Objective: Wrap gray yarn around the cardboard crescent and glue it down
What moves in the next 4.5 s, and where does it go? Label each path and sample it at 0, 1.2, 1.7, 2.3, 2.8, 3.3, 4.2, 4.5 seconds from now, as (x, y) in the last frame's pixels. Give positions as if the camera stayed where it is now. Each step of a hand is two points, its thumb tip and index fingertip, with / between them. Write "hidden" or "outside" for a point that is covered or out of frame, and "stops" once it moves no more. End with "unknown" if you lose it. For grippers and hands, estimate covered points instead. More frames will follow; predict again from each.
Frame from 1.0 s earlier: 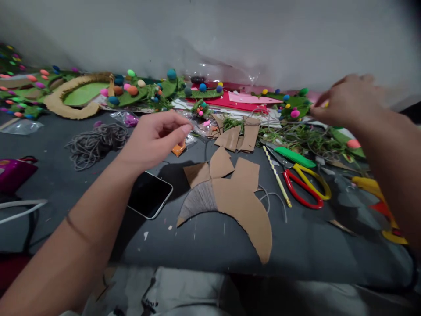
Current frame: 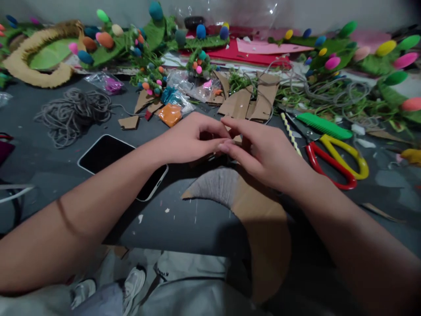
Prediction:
cardboard crescent partly wrapped in gray yarn: (258, 211) (258, 211) (258, 211) (258, 211) (258, 211) (259, 215) (252, 201) (237, 184)
gray yarn strand: (230, 140) (254, 135) (253, 135) (255, 133) (257, 146) (286, 173) (259, 157) (348, 89)
left hand: (232, 146)/(228, 150) (119, 150)/(130, 136) (116, 140)/(122, 143) (114, 141)/(124, 143) (105, 137)/(118, 131) (232, 209)/(232, 171) (221, 161)/(243, 157) (208, 143)/(228, 142)
right hand: (223, 150)/(214, 133) (266, 139)/(269, 140) (267, 138)/(268, 140) (265, 136)/(268, 138) (265, 148)/(267, 152) unknown

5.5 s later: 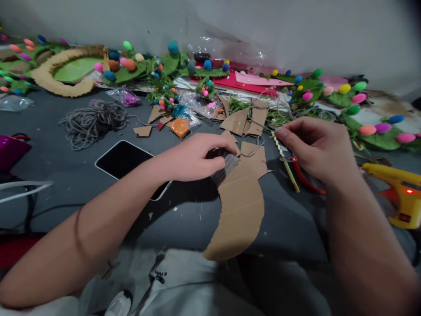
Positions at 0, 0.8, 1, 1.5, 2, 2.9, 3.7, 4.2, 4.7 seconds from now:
cardboard crescent partly wrapped in gray yarn: (240, 193) (240, 196) (241, 195) (239, 198) (249, 196) (272, 149) (231, 111) (245, 157) (261, 168)
gray yarn strand: (262, 142) (242, 162) (240, 162) (236, 166) (245, 156) (233, 145) (230, 143) (265, 150) (267, 164)
left hand: (221, 159)/(238, 157) (235, 167)/(242, 160) (234, 165)/(238, 159) (238, 172)/(237, 165) (239, 167)/(235, 159) (236, 124)/(230, 121) (205, 105)/(202, 113) (229, 135)/(225, 137) (238, 144)/(233, 151)
right hand: (274, 136)/(277, 141) (247, 162)/(242, 162) (245, 163)/(241, 161) (242, 170)/(236, 166) (248, 156)/(245, 157) (234, 159)/(230, 164) (244, 161)/(241, 160) (286, 149)/(287, 147) (289, 158)/(289, 163)

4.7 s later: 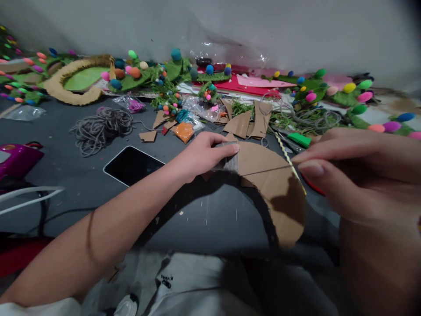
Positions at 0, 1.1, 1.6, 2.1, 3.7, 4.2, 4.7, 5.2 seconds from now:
cardboard crescent partly wrapped in gray yarn: (266, 171) (265, 191) (268, 201) (267, 207) (277, 143) (251, 115) (238, 117) (258, 174)
gray yarn strand: (273, 169) hidden (268, 156) (269, 159) (238, 156) (232, 149) (240, 142) (252, 162)
left hand: (243, 147)/(237, 154) (252, 162)/(245, 167) (260, 174)/(254, 174) (258, 182)/(256, 179) (234, 125)/(234, 124) (217, 116)/(218, 123) (206, 112)/(208, 115) (239, 152)/(237, 151)

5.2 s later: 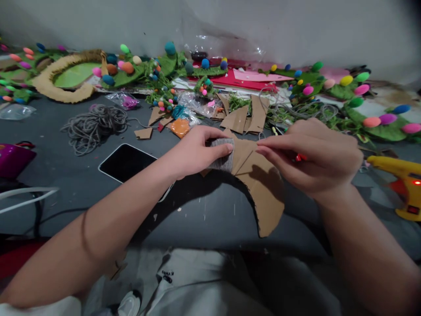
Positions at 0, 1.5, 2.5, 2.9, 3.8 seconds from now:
cardboard crescent partly wrapped in gray yarn: (255, 169) (268, 201) (281, 184) (273, 137) (236, 110)
gray yarn strand: (249, 156) (252, 161) (265, 130) (236, 154) (236, 147)
left hand: (236, 147)/(234, 146) (248, 173)/(254, 165) (253, 156)/(247, 152) (230, 118)/(232, 119) (201, 107)/(200, 118)
right hand: (261, 154)/(258, 151) (255, 153)/(258, 154) (252, 155)/(252, 157) (240, 149)/(246, 138) (252, 166)/(248, 165)

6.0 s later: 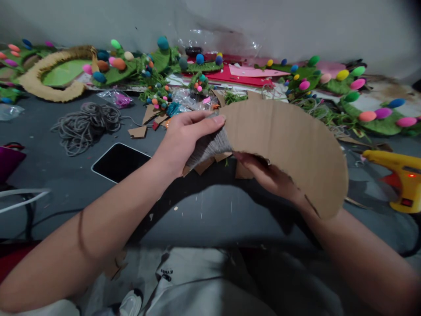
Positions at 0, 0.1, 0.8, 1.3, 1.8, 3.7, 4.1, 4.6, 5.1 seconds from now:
cardboard crescent partly wrapped in gray yarn: (273, 132) (269, 123) (242, 109) (244, 144) (260, 191) (273, 125) (243, 107) (240, 134) (245, 155)
gray yarn strand: (232, 151) (229, 145) (226, 139) (243, 146) (241, 157) hidden (230, 135) (245, 142) (241, 165)
left hand: (225, 119)/(225, 123) (221, 115)/(222, 121) (207, 109)/(206, 119) (224, 132)/(223, 135) (241, 170)/(244, 163) (229, 118)/(227, 120) (213, 107)/(210, 120) (223, 127)/(219, 131) (234, 147)/(225, 157)
right hand: (237, 159)/(231, 149) (236, 159)/(228, 150) (236, 154)/(228, 151) (259, 146)/(252, 145) (247, 154)/(247, 156) unknown

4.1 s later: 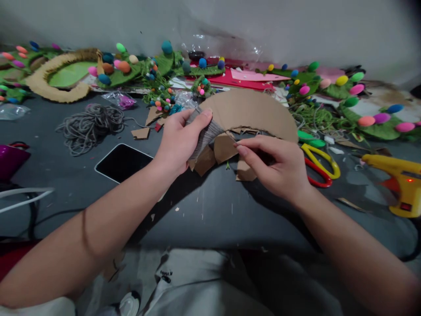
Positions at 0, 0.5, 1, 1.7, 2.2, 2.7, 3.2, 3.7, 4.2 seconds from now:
cardboard crescent partly wrapped in gray yarn: (245, 111) (241, 137) (246, 158) (265, 196) (260, 201) (267, 201) (281, 171) (269, 123) (242, 113)
gray yarn strand: (232, 138) (246, 145) (243, 167) (245, 171) (244, 163) (246, 163) (240, 155) (234, 147) (231, 140)
left hand: (215, 111)/(212, 123) (225, 130)/(221, 134) (235, 150)/(226, 159) (248, 169)/(243, 169) (249, 186)/(246, 177) (250, 189)/(250, 178) (248, 150)/(236, 149) (226, 118)/(228, 120) (213, 110)/(210, 121)
right hand: (241, 153)/(235, 151) (261, 146)/(259, 146) (253, 169)/(254, 171) (253, 159)/(253, 160) (246, 170)/(249, 166) (246, 167)/(251, 164) unknown

